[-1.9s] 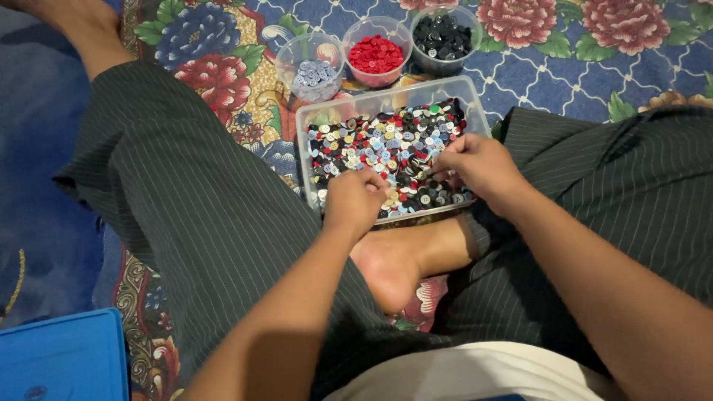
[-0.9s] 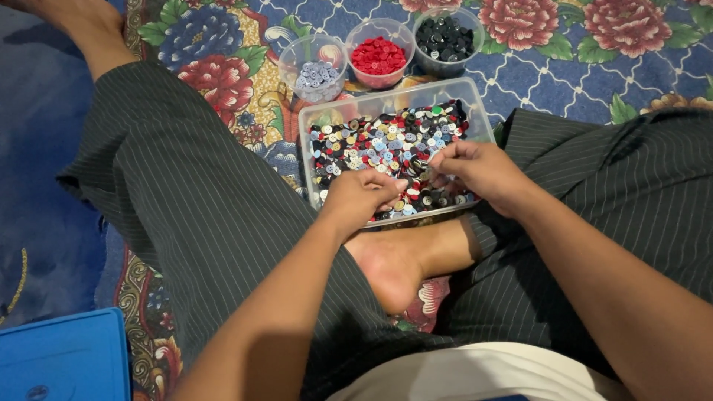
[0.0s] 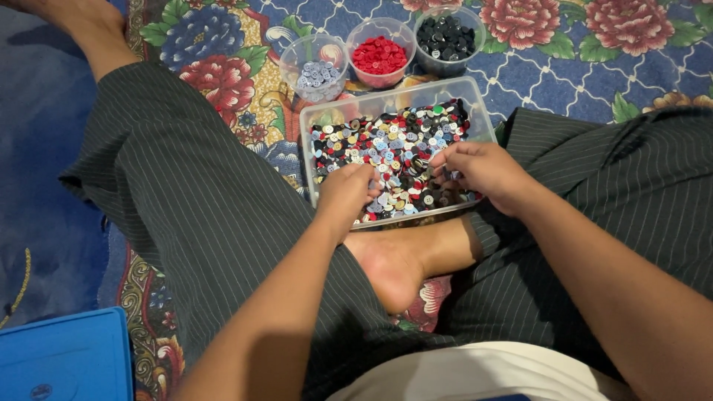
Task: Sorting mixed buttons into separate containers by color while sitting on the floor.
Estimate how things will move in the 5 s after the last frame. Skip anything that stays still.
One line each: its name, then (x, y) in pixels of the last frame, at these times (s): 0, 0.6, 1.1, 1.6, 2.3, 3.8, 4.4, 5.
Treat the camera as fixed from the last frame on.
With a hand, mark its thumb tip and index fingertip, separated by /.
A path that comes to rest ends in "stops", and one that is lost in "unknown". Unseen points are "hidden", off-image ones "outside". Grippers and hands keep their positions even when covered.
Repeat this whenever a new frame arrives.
left hand: (371, 174)/(379, 177) (365, 185)/(358, 192) (384, 196)/(381, 196) (412, 190)/(416, 187) (370, 194)/(367, 192) (382, 189)/(380, 188) (357, 175)/(358, 173) (366, 183)/(365, 188)
right hand: (451, 163)/(434, 163) (436, 174)/(433, 173) (435, 174)/(434, 171) (425, 189)/(422, 182) (440, 171)/(438, 163) (441, 177)/(429, 175) stops

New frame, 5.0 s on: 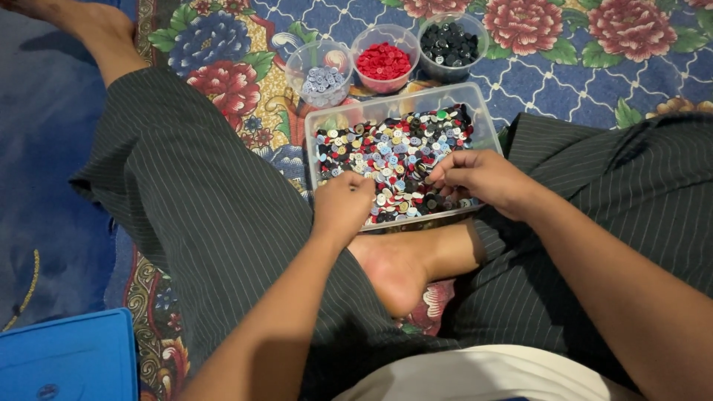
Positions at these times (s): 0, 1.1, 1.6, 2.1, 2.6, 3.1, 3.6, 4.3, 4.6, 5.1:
left hand: (370, 187)/(369, 192) (374, 202)/(377, 205) (379, 205)/(382, 200) (380, 204)/(385, 205) (384, 175)/(386, 180) (322, 88)/(339, 92) (303, 62)/(306, 59) (338, 98)/(344, 106) (335, 98)/(337, 93) (336, 98)/(338, 96)
right hand: (446, 180)/(434, 181) (446, 180)/(433, 178) (440, 184)/(429, 178) (440, 180)/(441, 176) (412, 159)/(414, 152) (325, 64)/(324, 73) (325, 36)/(317, 48) (427, 176)/(420, 165) (430, 177)/(420, 168) (425, 172)/(419, 167)

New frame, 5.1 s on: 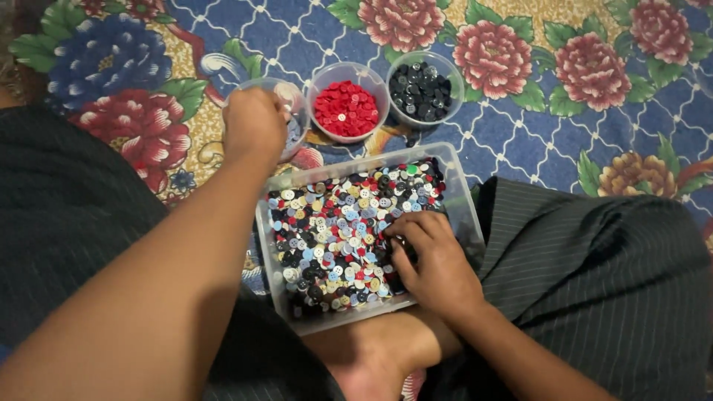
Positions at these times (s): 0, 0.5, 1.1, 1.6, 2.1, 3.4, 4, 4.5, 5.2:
clear cup of blue-grey buttons: (269, 120) (262, 121) (269, 136) (270, 137) (259, 139) stops
clear cup of red buttons: (348, 104) (348, 104) (348, 104) (348, 104) (348, 104) (348, 104) (344, 100) (348, 124) (345, 141)
clear cup of black buttons: (423, 89) (423, 89) (423, 89) (423, 89) (423, 89) (419, 93) (424, 114) stops
left hand: (279, 117)/(281, 114) (278, 127)/(284, 120) (291, 154)/(295, 148) (296, 151)/(299, 147) (291, 133)/(294, 128) (404, 129)/(411, 123) (399, 168)/(361, 135) (375, 182)/(366, 144) (364, 259)/(355, 244)
right hand: (395, 246)/(388, 238) (393, 244)/(388, 239) (395, 245)/(389, 242) (394, 246)/(389, 242) (393, 244)/(389, 241) (393, 249)/(388, 240) (391, 246)/(387, 242) (390, 248)/(387, 240) (382, 258)/(384, 236)

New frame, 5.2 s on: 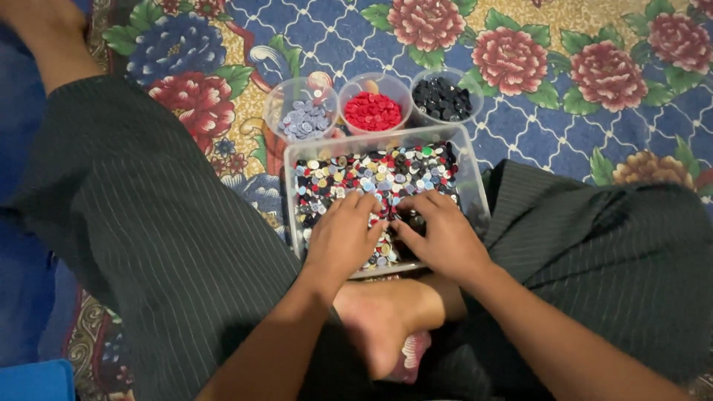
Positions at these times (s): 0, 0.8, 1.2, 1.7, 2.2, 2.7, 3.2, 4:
left hand: (381, 229)/(373, 215) (363, 224)/(362, 225) (366, 226)/(364, 227) (367, 232)/(368, 228) (374, 233)/(362, 235) (380, 232)/(369, 229) (392, 234)/(389, 222) (380, 228)/(378, 222)
right hand: (398, 228)/(401, 209) (408, 232)/(402, 213) (417, 229)/(410, 222) (418, 231)/(412, 216) (414, 224)/(409, 218) (414, 214)/(414, 212) (403, 234)/(398, 216) (413, 219)/(405, 204)

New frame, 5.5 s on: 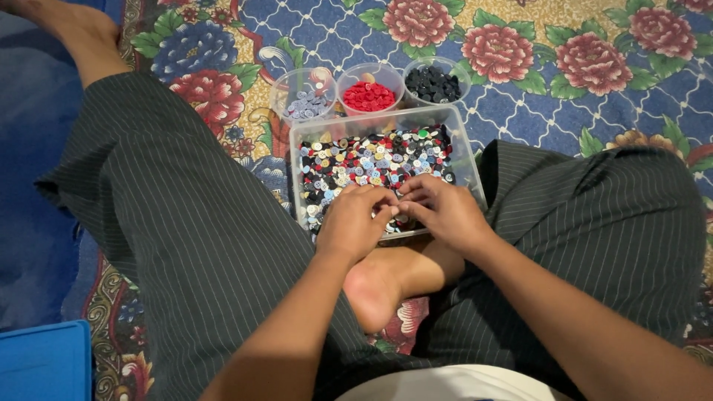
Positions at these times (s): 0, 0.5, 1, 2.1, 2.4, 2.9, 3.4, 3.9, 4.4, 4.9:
left hand: (391, 214)/(393, 210) (382, 213)/(376, 213) (391, 220)/(391, 205) (378, 214)/(377, 220) (388, 216)/(389, 216) (389, 215)/(392, 212) stops
right hand: (403, 209)/(401, 192) (404, 219)/(406, 208) (401, 212)/(401, 206) (407, 215)/(408, 210) (404, 210)/(405, 202) (407, 210)/(406, 206) (405, 215)/(405, 207) (410, 211)/(406, 203) (407, 212)/(402, 202) (406, 210)/(407, 208)

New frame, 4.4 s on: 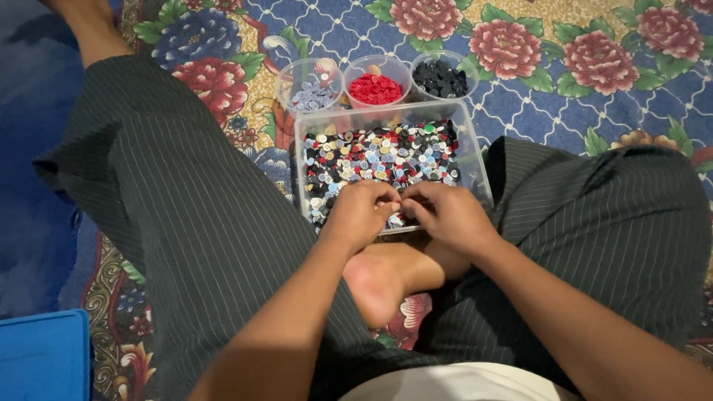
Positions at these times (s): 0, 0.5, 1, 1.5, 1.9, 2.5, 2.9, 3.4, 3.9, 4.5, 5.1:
small bunch of red buttons: (400, 202) (400, 202) (401, 202) hidden hidden hidden hidden hidden (378, 206) (375, 202) (374, 202)
left hand: (392, 207)/(398, 204) (393, 209)/(397, 208) (393, 207)/(397, 204) (393, 207)/(392, 207) (391, 205)/(393, 208) (384, 213)/(389, 209) (384, 211)/(384, 208) (384, 212)/(388, 208) (385, 213)/(386, 212) (382, 207)/(385, 211) (384, 210)/(381, 207)
right hand: (409, 208)/(404, 198) (409, 206)/(409, 204) (412, 210)/(410, 204) (427, 185)/(427, 176) (433, 181)/(428, 175) (410, 216)/(417, 202) (410, 208)/(409, 199) (409, 211)/(408, 202) (412, 208)/(411, 199) (414, 193)/(421, 191) (411, 199)/(413, 200)

